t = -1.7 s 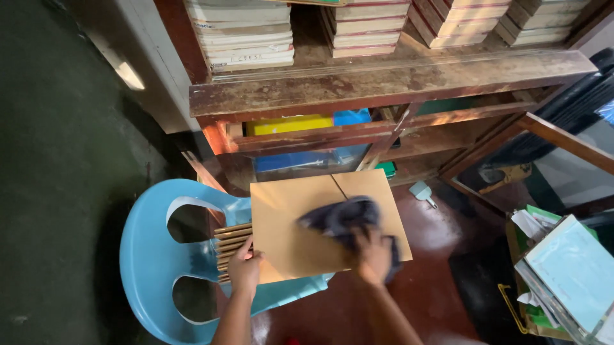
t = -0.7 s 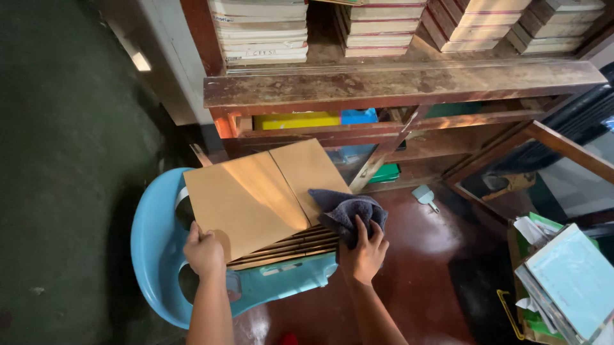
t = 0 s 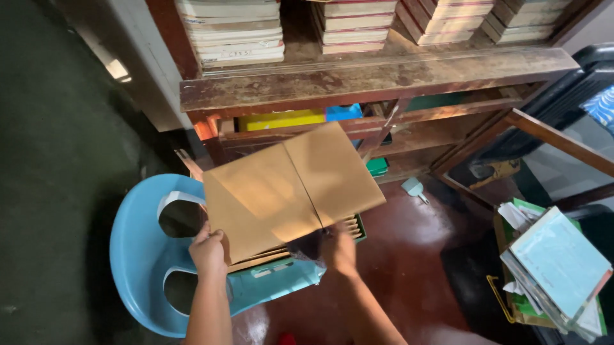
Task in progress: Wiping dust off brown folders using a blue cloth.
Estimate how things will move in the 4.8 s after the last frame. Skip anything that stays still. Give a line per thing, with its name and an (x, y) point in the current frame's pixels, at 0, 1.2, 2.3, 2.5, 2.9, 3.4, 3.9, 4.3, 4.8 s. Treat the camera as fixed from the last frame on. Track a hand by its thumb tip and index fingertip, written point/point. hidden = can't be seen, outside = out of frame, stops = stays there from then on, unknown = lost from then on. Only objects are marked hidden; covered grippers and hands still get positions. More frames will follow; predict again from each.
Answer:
dark blue cloth: (307, 246) (291, 208) stops
brown folder with elastic cord: (293, 192) (334, 191) (343, 229) (359, 233) (441, 250) (524, 282) (542, 282) (541, 273) (548, 271)
left hand: (220, 227)/(205, 220) (287, 232)/(267, 224) (310, 235)/(285, 208) (335, 239)/(312, 210) (414, 251)/(396, 223) (507, 277)/(494, 244) (531, 282)/(524, 250) (533, 276)/(527, 244) (542, 276)/(542, 245)
right hand: (319, 236)/(324, 214) (342, 239)/(359, 218) (387, 242)/(396, 219) (398, 249)/(417, 232) (478, 277)/(510, 267) (560, 312)/(592, 312) (569, 308)/(599, 314) (571, 296)/(598, 302) (569, 290)/(594, 291)

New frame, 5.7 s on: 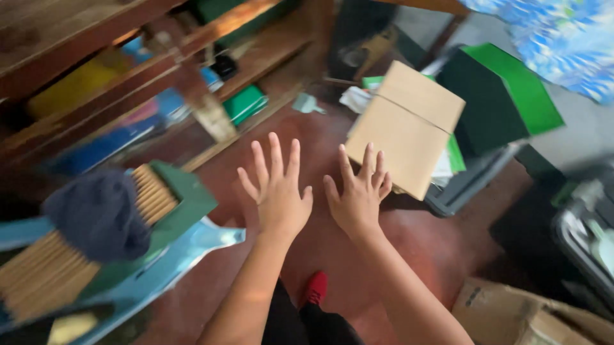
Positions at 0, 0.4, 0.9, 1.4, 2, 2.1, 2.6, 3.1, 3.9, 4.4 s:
dark blue cloth: (98, 215) (98, 215) (98, 215) (131, 212) (140, 211) (141, 212) (138, 209) (146, 203) (117, 201) (42, 183)
brown folder with elastic cord: hidden hidden hidden hidden hidden hidden (90, 240) (86, 234) (62, 244) outside
left hand: (307, 191)/(294, 143) (196, 235)/(146, 197) (77, 266)/(31, 247) (82, 260)/(58, 226) (85, 247)/(95, 249) (86, 248)/(96, 251) (87, 239)/(92, 235) (82, 243)/(80, 230) (63, 240)/(60, 248) outside
right hand: (325, 181)/(341, 149) (201, 223)/(196, 181) (80, 257)/(71, 216) (88, 266)/(77, 220) (114, 248)/(98, 226) (119, 247)/(102, 226) (131, 242)/(111, 222) (132, 242)/(116, 219) (95, 244)/(67, 227) (4, 249)/outside

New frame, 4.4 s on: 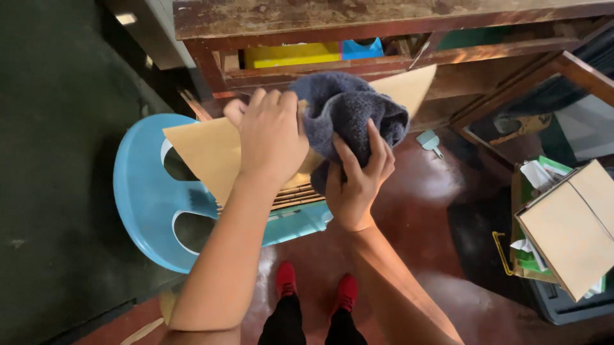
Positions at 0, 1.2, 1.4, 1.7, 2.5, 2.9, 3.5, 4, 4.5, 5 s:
dark blue cloth: (349, 117) (276, 158) (329, 130) (324, 127) (277, 153) (381, 147) (347, 132) (405, 133) (349, 152) (264, 156)
brown folder with elastic cord: (297, 144) (315, 174) (310, 176) (310, 175) (316, 174) (313, 175) (307, 173) (298, 133) (306, 165) (312, 165)
left hand: (299, 119)/(293, 113) (251, 165)/(238, 148) (254, 172)/(236, 146) (254, 170)/(238, 146) (252, 169)/(240, 149) (247, 158)/(236, 132) (299, 142)/(291, 136) (298, 159)/(299, 149) (296, 193)/(291, 180) (256, 181)/(234, 164)
right hand: (336, 155)/(330, 136) (272, 184)/(270, 165) (326, 151)/(322, 143) (319, 144)/(321, 130) (279, 173)/(284, 158) (369, 159)/(379, 141) (338, 161)/(339, 136) (385, 174)/(401, 157) (342, 179)/(349, 148) (268, 190)/(244, 172)

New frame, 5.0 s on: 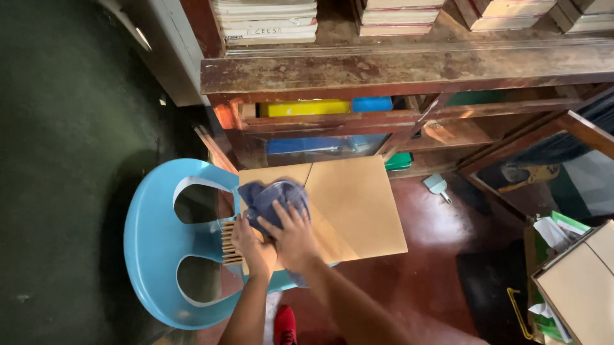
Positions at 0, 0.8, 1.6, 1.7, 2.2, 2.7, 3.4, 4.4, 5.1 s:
dark blue cloth: (276, 205) (334, 203) (375, 202) (378, 207) (340, 214) (415, 209) (343, 210) hidden (362, 224)
brown folder with elastic cord: (321, 213) (321, 218) (317, 223) (316, 223) (316, 220) (317, 213) (320, 169) (331, 208) (451, 253)
left hand: (266, 227)/(247, 210) (270, 233)/(256, 213) (279, 237)/(281, 221) (285, 240)/(281, 224) (294, 263)/(277, 219) (290, 251)/(291, 236) (275, 188)/(270, 193) (287, 225)/(277, 215) (428, 270)/(416, 231)
right hand: (279, 239)/(257, 221) (338, 223)/(327, 205) (367, 212)/(368, 193) (376, 212)/(380, 193) (345, 235)/(333, 220) (414, 238)/(412, 216) (331, 230)/(336, 211) (364, 223)/(393, 198) (483, 287)/(517, 283)

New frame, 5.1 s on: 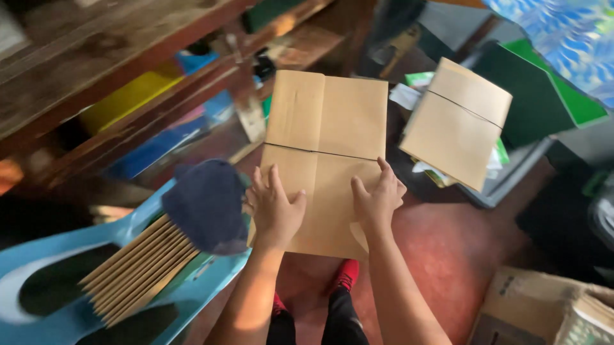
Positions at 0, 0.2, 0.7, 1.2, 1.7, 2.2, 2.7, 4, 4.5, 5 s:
dark blue cloth: (206, 206) (206, 206) (206, 206) (206, 206) (206, 206) (206, 206) (206, 206) (206, 206) (206, 206) (226, 202)
brown folder with elastic cord: (322, 165) (367, 159) (439, 147) (454, 122) (459, 126) stops
left hand: (302, 195)/(273, 167) (343, 187)/(320, 156) (417, 166)/(404, 136) (432, 141)/(423, 116) (447, 130)/(438, 109) (456, 136)/(443, 112) (375, 154)/(352, 127) (169, 248)/(159, 217) (186, 217)/(190, 223) (183, 222)/(181, 218)
right hand: (353, 179)/(378, 158) (392, 179)/(419, 163) (455, 171)/(482, 159) (468, 145)/(492, 136) (464, 139)/(482, 121) (452, 149)/(467, 127) (381, 161)/(389, 130) (179, 250)/(156, 230) (193, 241)/(169, 223) (206, 215)/(202, 175)

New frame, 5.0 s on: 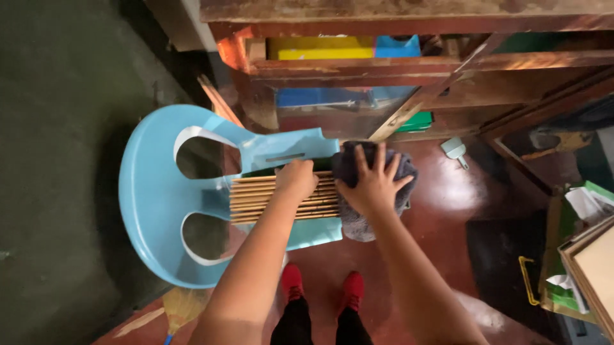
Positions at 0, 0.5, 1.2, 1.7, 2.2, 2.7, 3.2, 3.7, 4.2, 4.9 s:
dark blue cloth: (372, 187) (387, 157) (360, 186) (356, 185) (362, 180) (396, 172) (389, 181) (328, 186) (322, 172) (317, 162)
brown folder with elastic cord: (317, 174) (312, 151) (332, 187) (334, 191) (333, 192) (330, 184) (331, 186) (339, 182) (338, 191) (336, 194)
left hand: (314, 176)/(309, 171) (320, 148)/(315, 145) (329, 138)/(327, 134) (314, 176)/(303, 157) (312, 182)/(304, 157) (310, 176)/(303, 151) (303, 175)/(299, 157) (285, 165)/(281, 145) (282, 172)/(278, 154) (284, 172)/(274, 148)
right hand: (339, 185)/(359, 148) (372, 170)/(378, 138) (347, 197)/(354, 157) (342, 196)/(338, 166) (342, 185)/(348, 159) (365, 163)/(378, 141) (371, 180)/(373, 166) (303, 197)/(298, 169) (305, 176)/(313, 144) (308, 159)/(312, 135)

